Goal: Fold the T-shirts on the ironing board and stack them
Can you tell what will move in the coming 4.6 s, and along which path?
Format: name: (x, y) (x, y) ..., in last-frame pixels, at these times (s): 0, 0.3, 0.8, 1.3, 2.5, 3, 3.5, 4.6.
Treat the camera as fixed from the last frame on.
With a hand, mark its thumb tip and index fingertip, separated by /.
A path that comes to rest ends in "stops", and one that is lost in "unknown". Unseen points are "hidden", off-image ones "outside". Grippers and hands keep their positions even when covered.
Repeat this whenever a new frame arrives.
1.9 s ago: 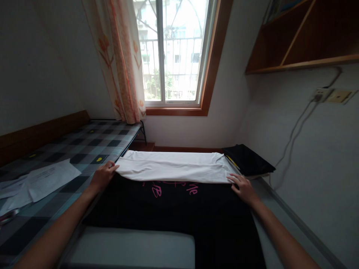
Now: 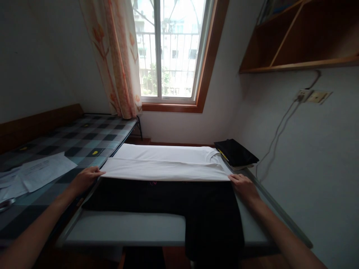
left hand: (97, 175)/(105, 174) (89, 183)/(99, 183) (87, 194)/(95, 194) (130, 171)/(132, 168) (127, 171)/(130, 169) (128, 170)/(130, 169) (128, 170)/(130, 169) (170, 144)/(167, 145)
right hand: (234, 181)/(227, 178) (236, 187)/(230, 184) (239, 194)/(233, 192) (216, 175)/(214, 174) (199, 144)/(200, 146) (194, 145)/(195, 145) (196, 132)/(194, 131) (186, 173)/(184, 176)

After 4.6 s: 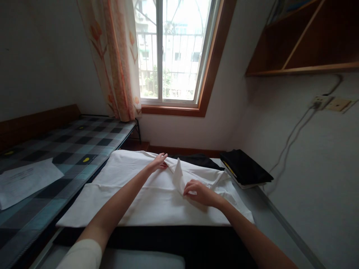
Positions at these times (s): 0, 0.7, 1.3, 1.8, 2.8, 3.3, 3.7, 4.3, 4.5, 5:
left hand: (169, 154)/(165, 154) (176, 160)/(176, 155) (177, 154)/(177, 149) (177, 153)/(177, 148) (177, 153)/(177, 153) (161, 154)/(160, 154) (144, 154)/(145, 154) unknown
right hand: (186, 193)/(184, 196) (208, 181)/(210, 173) (201, 175)/(205, 169) (210, 167)/(210, 164) (208, 154)/(206, 154) (208, 156)/(207, 156) (209, 156)/(206, 156) (209, 156)/(208, 157) (212, 153)/(210, 153) (226, 187)/(222, 186)

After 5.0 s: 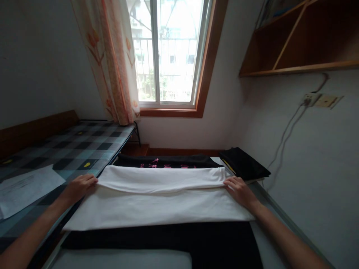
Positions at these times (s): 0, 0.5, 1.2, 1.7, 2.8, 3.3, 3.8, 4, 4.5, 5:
white T-shirt: (164, 196) (162, 196) (164, 197) (167, 195) hidden (166, 194) (169, 195) (178, 196) (183, 194) (185, 194)
left hand: (95, 184)/(96, 185) (95, 189)/(95, 189) (119, 190)/(120, 182) (159, 194)/(162, 182) unknown
right hand: (226, 184)/(223, 184) (228, 186)/(225, 185) (217, 180)/(213, 177) (187, 185)/(189, 175) (210, 181)/(211, 176) stops

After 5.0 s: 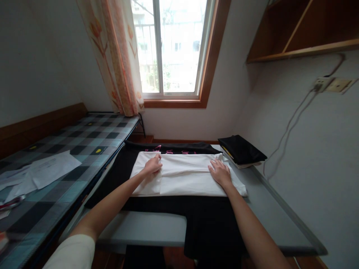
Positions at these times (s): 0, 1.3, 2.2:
left hand: (159, 165)/(160, 160) (168, 165)/(169, 160) (167, 166)/(168, 160)
right hand: (210, 166)/(210, 162) (173, 167)/(174, 159) (216, 160)/(218, 157)

